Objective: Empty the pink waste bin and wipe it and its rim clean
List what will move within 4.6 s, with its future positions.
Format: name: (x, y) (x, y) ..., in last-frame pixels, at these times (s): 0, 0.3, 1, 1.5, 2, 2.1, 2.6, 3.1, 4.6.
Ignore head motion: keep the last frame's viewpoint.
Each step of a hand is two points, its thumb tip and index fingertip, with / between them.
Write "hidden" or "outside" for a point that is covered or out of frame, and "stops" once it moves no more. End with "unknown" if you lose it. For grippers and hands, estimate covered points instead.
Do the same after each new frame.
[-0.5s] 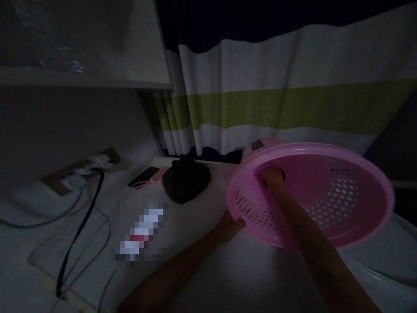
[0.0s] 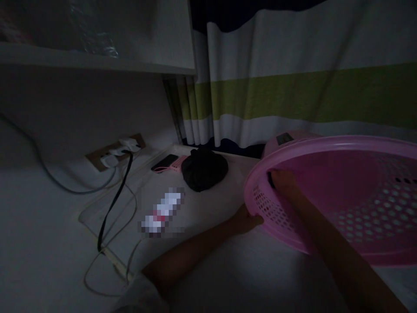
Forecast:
pink plastic waste bin: (332, 197) (345, 195) (330, 196) (336, 198) (339, 198) (338, 198) (333, 197) (332, 197) (328, 196)
small black cloth: (272, 179) (272, 189) (283, 190) (310, 186) (303, 186) (298, 187) (274, 188) (269, 173) (303, 202)
left hand: (266, 223)/(268, 198) (263, 222)/(266, 203) (270, 221)/(265, 202) (274, 220)/(267, 200) stops
right hand: (272, 175)/(271, 176) (274, 184)/(272, 183) (284, 191)/(282, 192) (306, 190)/(301, 190) (296, 191)/(294, 191) (292, 192)/(289, 193) (277, 193)/(268, 186) (273, 177)/(265, 164) (294, 198)/(290, 199)

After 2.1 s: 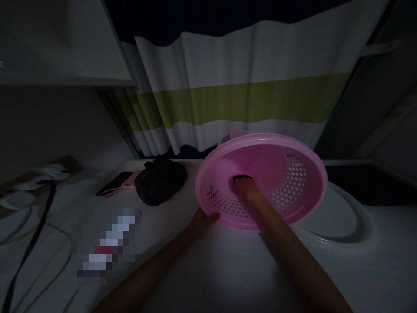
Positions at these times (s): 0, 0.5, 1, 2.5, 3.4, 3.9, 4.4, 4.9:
small black cloth: (242, 178) (224, 184) (214, 172) (245, 189) (274, 156) (257, 147) (228, 154) (220, 163)
right hand: (237, 183)/(237, 185) (226, 188)/(220, 183) (217, 175)/(210, 164) (238, 188)/(237, 190) (264, 160)/(254, 156) (244, 151)/(254, 145) (227, 158)/(236, 149) (219, 178)/(223, 177)

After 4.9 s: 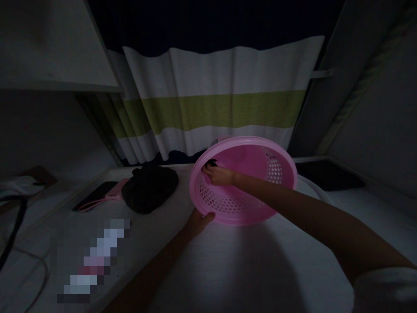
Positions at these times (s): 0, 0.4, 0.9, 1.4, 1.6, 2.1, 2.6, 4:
pink plastic waste bin: (242, 180) (244, 179) (245, 179) (247, 177) (250, 176) (252, 175) (252, 174) (244, 177)
small black cloth: (211, 164) (223, 175) (229, 170) (226, 191) (224, 191) (222, 178) (221, 172) (218, 176)
left hand: (215, 213)/(213, 196) (215, 213)/(214, 200) (214, 213)/(214, 198) (215, 212)/(215, 200) (216, 213)/(214, 199) (213, 214)/(214, 200) (213, 214)/(212, 198) (203, 201)/(201, 193)
right hand: (211, 178)/(214, 177) (222, 184)/(219, 182) (222, 175)/(223, 170) (228, 196)/(223, 191) (227, 195)/(219, 189) (220, 179)/(218, 180) (221, 172)/(218, 172) (216, 177)/(219, 175)

